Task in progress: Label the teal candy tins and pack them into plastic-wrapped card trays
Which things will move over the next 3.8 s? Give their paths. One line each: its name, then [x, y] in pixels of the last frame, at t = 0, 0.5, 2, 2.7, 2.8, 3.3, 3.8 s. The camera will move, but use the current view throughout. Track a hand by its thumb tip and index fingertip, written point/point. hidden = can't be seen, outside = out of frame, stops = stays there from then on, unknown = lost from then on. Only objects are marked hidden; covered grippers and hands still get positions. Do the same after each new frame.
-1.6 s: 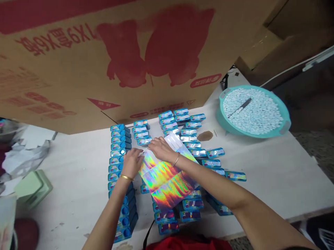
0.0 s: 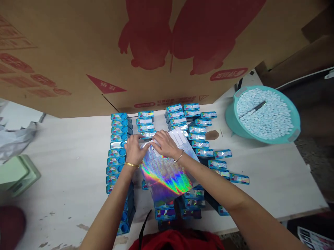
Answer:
holographic label sheet: [168, 167] [165, 167] [160, 170] [160, 170] [160, 170] [165, 170] [165, 169]
holographic label strip: hidden [144, 141] [120, 118] stops
left hand: [148, 143]/[142, 138] [143, 144]/[145, 142] [115, 118]/[114, 119] [113, 118]/[104, 114] [118, 127]/[117, 122] [136, 148]/[139, 143] [141, 164]/[147, 161]
right hand: [151, 143]/[152, 142] [147, 139]/[148, 142] [128, 116]/[129, 120] [130, 122]/[128, 123] [135, 126]/[131, 126] [143, 144]/[145, 148] [145, 142]/[146, 145]

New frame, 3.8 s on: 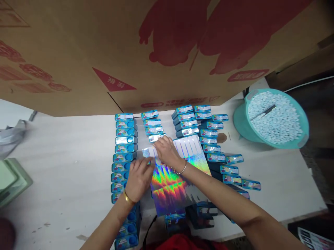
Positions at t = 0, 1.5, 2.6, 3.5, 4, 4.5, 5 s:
holographic label sheet: [176, 175] [175, 175] [175, 175] [181, 184] [183, 182] [186, 186] [186, 185]
teal candy tin: [124, 116] [124, 116] [124, 116] [119, 116] [127, 116] [117, 118] [117, 118]
holographic label strip: [125, 116] [125, 116] [125, 116] [120, 116] [119, 117] stops
holographic label strip: [151, 162] [128, 126] [125, 126] hidden hidden [127, 124] [127, 124]
left hand: [151, 170]/[158, 166] [123, 125]/[121, 126] unknown
right hand: [154, 145]/[154, 148] [135, 126]/[137, 129] [139, 124]/[133, 119] [155, 154]/[156, 157] [158, 155]/[158, 157] [157, 156]/[159, 160] [157, 156]/[158, 158]

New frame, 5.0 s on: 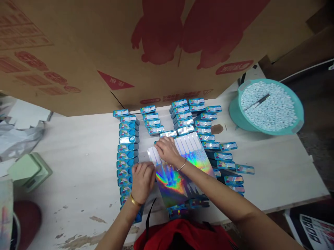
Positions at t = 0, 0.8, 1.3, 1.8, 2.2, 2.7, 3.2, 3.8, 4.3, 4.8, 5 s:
holographic label sheet: [181, 169] [174, 166] [174, 166] [174, 166] [179, 173] [208, 225] outside [203, 219] [187, 175] [182, 170] [181, 170]
holographic label strip: [153, 164] [130, 126] stops
left hand: [153, 168]/[155, 166] [125, 126]/[123, 127] [128, 126]/[119, 123] unknown
right hand: [155, 145]/[156, 147] [137, 124]/[139, 129] [138, 125]/[138, 127] [139, 131]/[136, 130] [165, 163]/[164, 146] [174, 217]/[165, 173] outside [194, 192]/[203, 193] [199, 143]/[202, 148] [197, 138]/[196, 144] [197, 137]/[195, 143]

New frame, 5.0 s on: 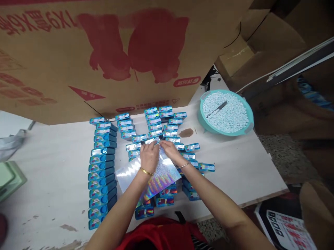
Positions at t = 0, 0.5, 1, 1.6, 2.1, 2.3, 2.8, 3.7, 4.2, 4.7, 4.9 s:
holographic label sheet: [148, 174] [155, 167] [149, 172] [149, 172] [149, 172] [149, 172] [144, 169] [150, 163] stops
holographic label strip: hidden [144, 157] [108, 149] [105, 141] [105, 141] [102, 140] stops
holographic label strip: hidden hidden hidden hidden hidden hidden hidden [132, 149] [103, 148] stops
left hand: [158, 148]/[160, 146] [144, 156]/[140, 158] [102, 150]/[100, 152] [102, 141]/[100, 142] [104, 141]/[90, 136] [115, 142]/[113, 138] [147, 148]/[148, 142] [128, 149]/[123, 150] [99, 149]/[97, 150] [103, 148]/[96, 147] [105, 148]/[94, 145]
right hand: [160, 143]/[160, 147] [162, 139]/[160, 138] [114, 147]/[117, 151] [111, 139]/[114, 141] [113, 145]/[111, 146] [120, 137]/[120, 136] [158, 144]/[162, 150] [144, 147]/[144, 147] [113, 147]/[114, 151] [112, 147]/[115, 148] [113, 149]/[114, 152]

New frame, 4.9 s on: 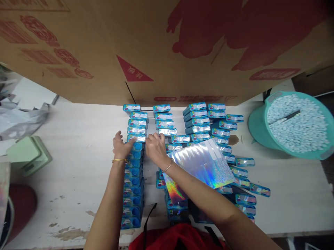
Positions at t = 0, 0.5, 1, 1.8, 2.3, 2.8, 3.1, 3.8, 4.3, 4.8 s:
holographic label sheet: [198, 169] [193, 171] [194, 167] [203, 170] [203, 170] [203, 170] [203, 170] [194, 166] [191, 165] [202, 175]
holographic label strip: hidden hidden hidden [176, 165] [137, 147] [135, 147] stops
holographic label strip: hidden hidden hidden hidden hidden hidden hidden hidden [226, 181] [166, 177]
left hand: [136, 137]/[122, 131] [188, 145]/[186, 138] [211, 148]/[211, 144] [171, 163]/[161, 162] [131, 146]/[129, 147] [134, 146]/[119, 140] [133, 144]/[120, 137] [210, 147]/[209, 148] [228, 188]/[228, 188] [163, 177]/[156, 177]
right hand: [148, 142]/[146, 144] [198, 134]/[198, 125] [226, 146]/[226, 155] [187, 166]/[185, 171] [146, 147]/[147, 151] [146, 152]/[143, 145] [143, 162]/[137, 154] [222, 144]/[218, 143] [223, 145]/[218, 142] [177, 179]/[176, 183]

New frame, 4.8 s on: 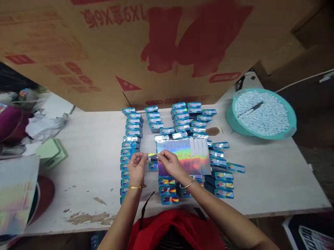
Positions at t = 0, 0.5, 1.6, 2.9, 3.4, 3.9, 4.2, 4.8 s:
holographic label strip: [151, 155] [133, 146] [130, 145] stops
holographic label strip: hidden hidden hidden [139, 159] [132, 153] [132, 152] [132, 151] [132, 148]
left hand: [148, 154]/[144, 155] [127, 146]/[126, 147] [170, 137]/[170, 133] [134, 158]/[131, 161] [127, 153]/[126, 156] [129, 152]/[117, 151] [140, 142]/[136, 136] [184, 140]/[184, 138]
right hand: [158, 154]/[159, 160] [139, 145]/[138, 149] [182, 136]/[180, 129] [145, 157]/[147, 164] [139, 152]/[138, 156] [135, 160]/[132, 155] [155, 145]/[153, 146] [194, 136]/[193, 142]

